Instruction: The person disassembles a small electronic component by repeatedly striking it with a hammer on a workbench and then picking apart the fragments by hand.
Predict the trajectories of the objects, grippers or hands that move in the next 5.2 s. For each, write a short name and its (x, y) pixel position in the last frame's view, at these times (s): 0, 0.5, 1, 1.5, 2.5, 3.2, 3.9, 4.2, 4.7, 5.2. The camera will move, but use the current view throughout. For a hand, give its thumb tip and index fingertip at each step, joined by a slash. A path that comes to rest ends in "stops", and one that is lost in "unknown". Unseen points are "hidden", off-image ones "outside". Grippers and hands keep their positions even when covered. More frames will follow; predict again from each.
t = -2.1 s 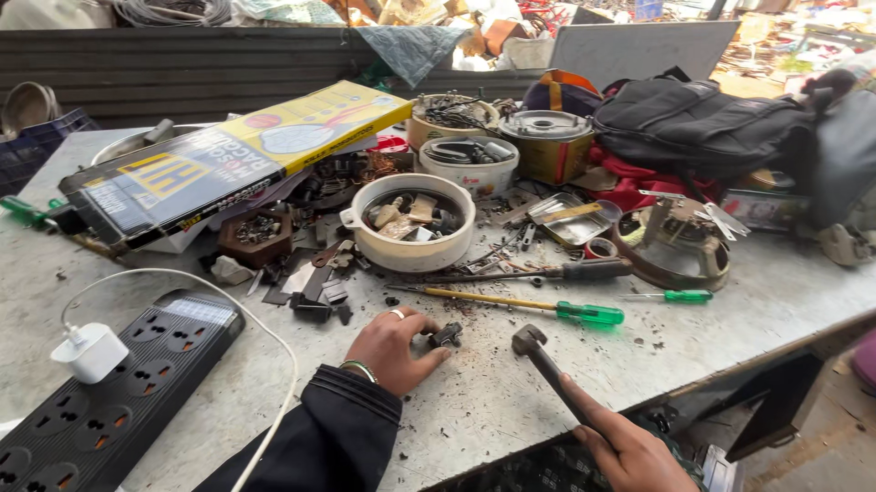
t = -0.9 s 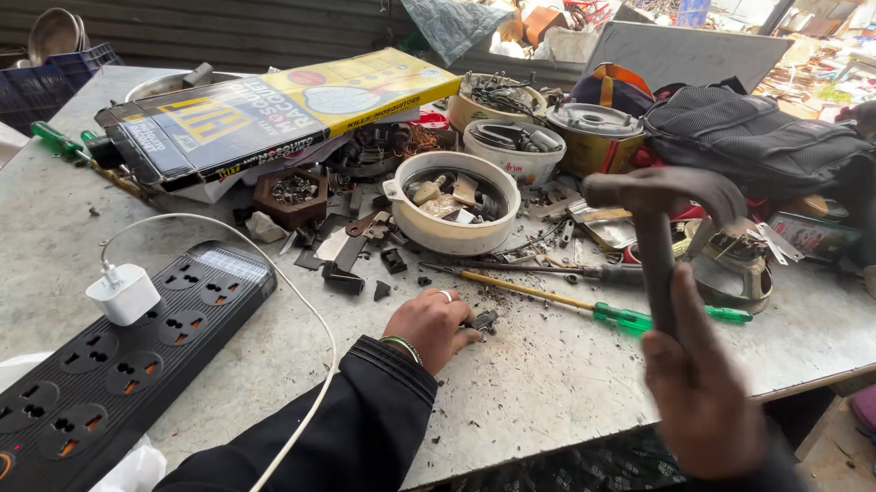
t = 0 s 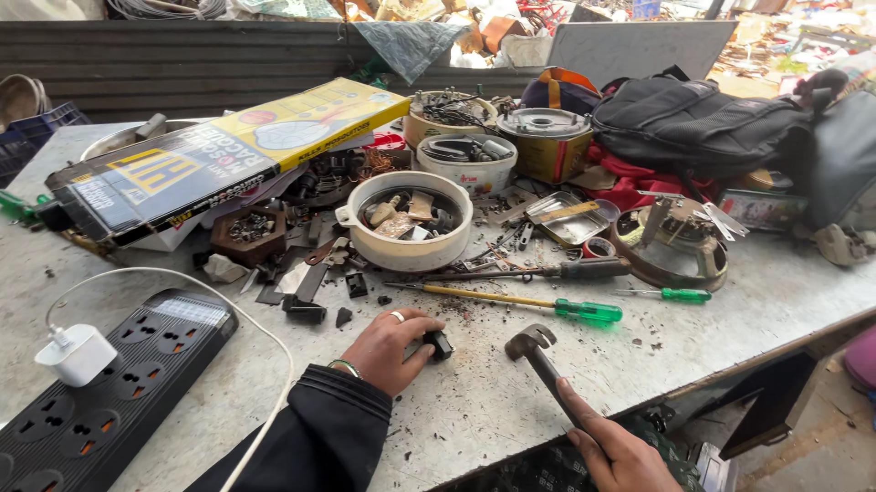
claw hammer: (550, 377) (551, 380) (537, 314) (492, 342) (500, 333) (518, 364) (527, 369) stops
left hand: (425, 351)/(439, 325) (432, 350)/(432, 325) (431, 351)/(425, 332) (431, 345)/(421, 326) (424, 345)/(414, 326) (434, 354)/(417, 337) (427, 346)/(425, 316) (427, 340)/(424, 316) (425, 331)/(420, 316) (424, 343)/(424, 320)
right hand: (569, 435)/(567, 382) (578, 455)/(567, 378) (539, 390)/(553, 318) (525, 403)/(517, 349) (525, 396)/(512, 329) (563, 428)/(537, 375) (573, 439)/(551, 382) stops

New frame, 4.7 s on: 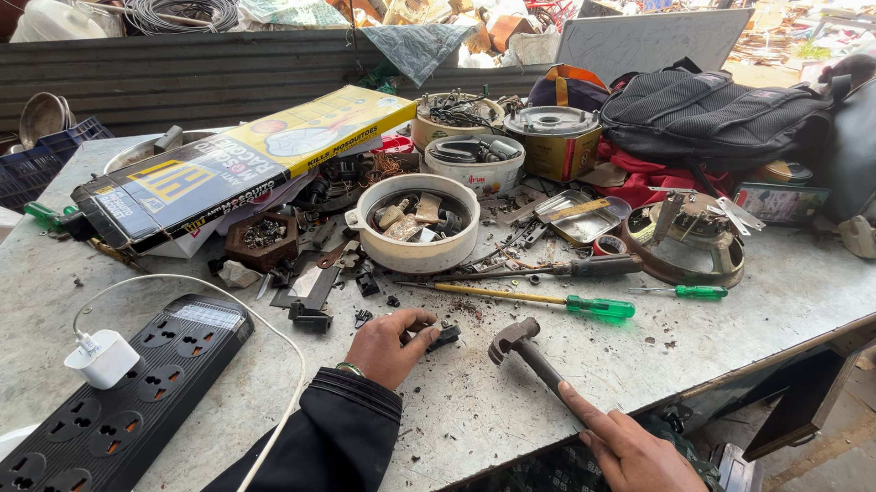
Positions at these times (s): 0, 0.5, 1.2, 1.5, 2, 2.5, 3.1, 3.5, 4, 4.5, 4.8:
claw hammer: (542, 369) (542, 368) (543, 369) (544, 367) (543, 368) (544, 367) (544, 368) (543, 367) (546, 366) (586, 305) (522, 346)
left hand: (436, 333)/(432, 318) (435, 345)/(435, 322) (438, 340)/(441, 327) (443, 349)/(445, 338) (438, 343)/(445, 332) (444, 352)/(442, 332) (436, 354)/(443, 319) (444, 353)/(445, 320) (442, 355)/(441, 339) stops
right hand: (587, 439)/(568, 383) (585, 441)/(568, 381) (588, 439)/(569, 383) (588, 438)/(569, 381) (587, 438)/(569, 379) (587, 438)/(570, 378) (588, 439)/(570, 378) (588, 439)/(570, 378) (576, 440)/(570, 378) (607, 400)/(616, 343) (562, 393)/(549, 328)

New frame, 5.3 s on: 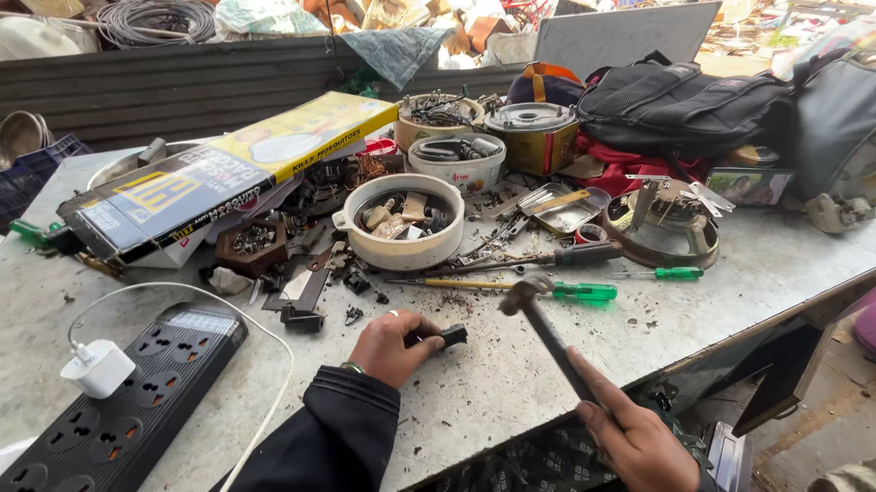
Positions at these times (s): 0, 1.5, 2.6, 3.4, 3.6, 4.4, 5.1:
small black electronic component: (449, 336) (432, 326) (438, 343) (420, 328) (416, 325) (365, 290) (299, 271)
left hand: (439, 346)/(436, 336) (424, 342)/(442, 315) (421, 326)/(424, 315) (407, 310)/(411, 316) (403, 304)/(407, 313) (343, 271)/(358, 280) (270, 257)/(288, 263)
right hand: (584, 411)/(579, 365) (589, 428)/(578, 371) (586, 426)/(579, 373) stops

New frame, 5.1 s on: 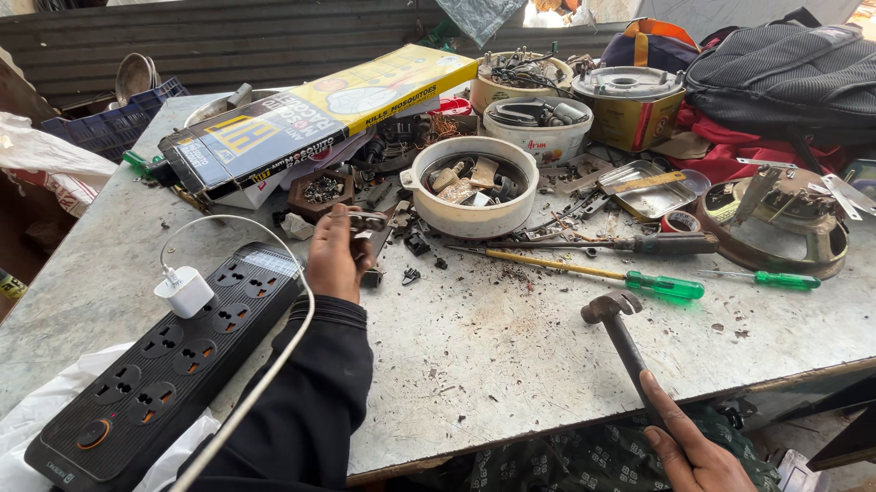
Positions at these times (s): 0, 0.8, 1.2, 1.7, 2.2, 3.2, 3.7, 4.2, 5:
claw hammer: (628, 353) (631, 355) (631, 350) (628, 352) (605, 352) (703, 263) (686, 298) (557, 338) (610, 377)
small black electronic component: (367, 223) (488, 315) (488, 315) (488, 311) (497, 312) (499, 311) (505, 311) (492, 313) (499, 311)
left hand: (341, 205)/(358, 214) (444, 267)/(439, 241) (420, 271)/(427, 256) (484, 321)/(475, 298) (497, 331)/(490, 308) (496, 328)/(485, 308) (499, 329)/(489, 311) (503, 328)/(488, 313) (499, 320)/(489, 305)
right hand: (646, 428)/(648, 372) (652, 432)/(654, 382) (653, 429)/(654, 378) (641, 432)/(651, 377) (635, 425)/(640, 365) (682, 387)/(685, 321) (650, 380)/(672, 312) (598, 417)/(586, 352) (638, 458)/(641, 394)

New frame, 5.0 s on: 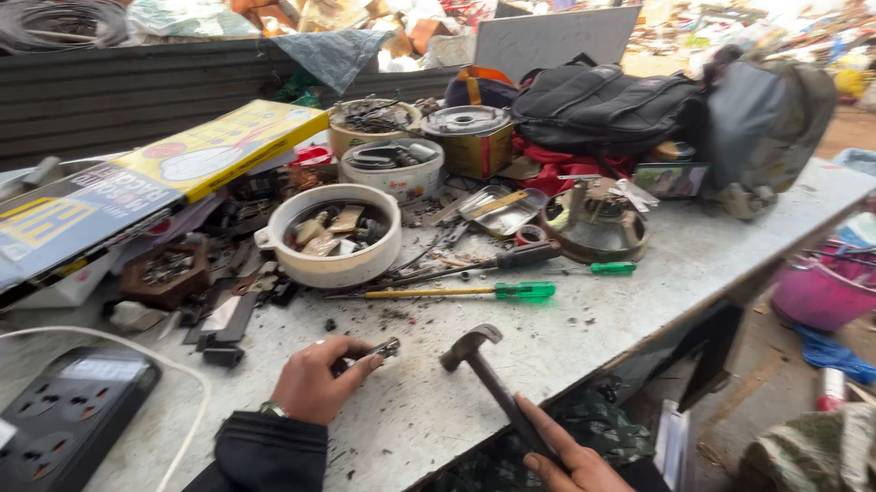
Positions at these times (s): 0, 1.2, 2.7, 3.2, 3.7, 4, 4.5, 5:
claw hammer: (495, 387) (492, 384) (437, 362) (473, 350) (498, 361) stops
small black electronic component: (382, 351) (379, 365) (377, 356) (378, 351) (385, 363) (387, 366) (385, 375) (383, 374)
left hand: (380, 361)/(370, 348) (376, 376)/(371, 357) (379, 374)/(368, 356) (375, 372)/(366, 356) (370, 378)/(365, 360) (379, 382)/(375, 348) (384, 389)/(378, 375) (383, 384)/(392, 366)
right hand: (531, 455)/(523, 394) (522, 457)/(517, 389) (492, 414)/(464, 351) (522, 410)/(497, 345) (528, 427)/(523, 372) stops

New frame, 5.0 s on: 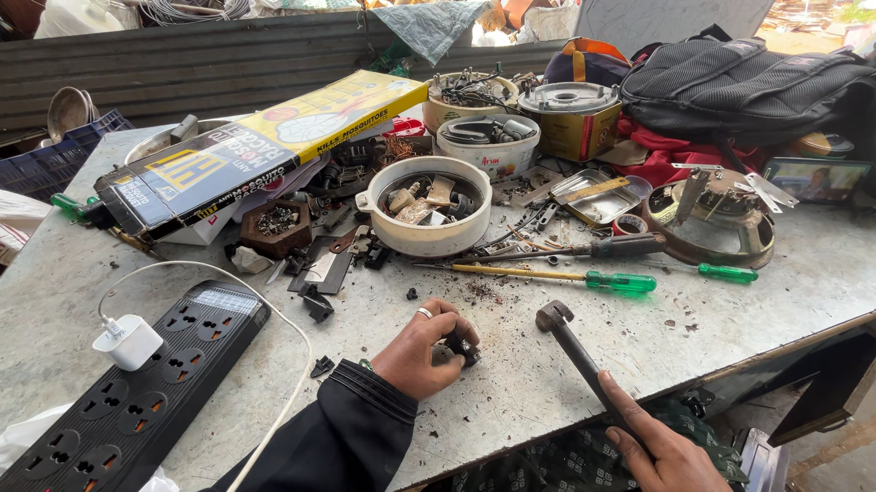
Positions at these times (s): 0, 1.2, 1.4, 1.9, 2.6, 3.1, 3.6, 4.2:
claw hammer: (582, 359) (560, 364) (573, 364) (590, 376) (626, 361) (561, 385) (560, 383) (576, 384)
small black electronic component: (463, 351) (460, 341) (465, 340) (471, 347) (466, 336) (464, 347) (468, 368) (468, 365)
left hand: (462, 361)/(473, 345) (448, 358)/(463, 323) (448, 353)/(456, 332) (460, 358)/(468, 335) (455, 345)/(465, 325) (447, 356)/(454, 336) (451, 351)/(461, 340) (465, 387)/(473, 357)
right hand: (607, 432)/(607, 374) (613, 426)/(589, 369) (614, 434)/(608, 374) (611, 447)/(614, 386) (658, 437)/(665, 383) (594, 455)/(588, 396) (598, 459)/(590, 397) (615, 462)/(613, 408)

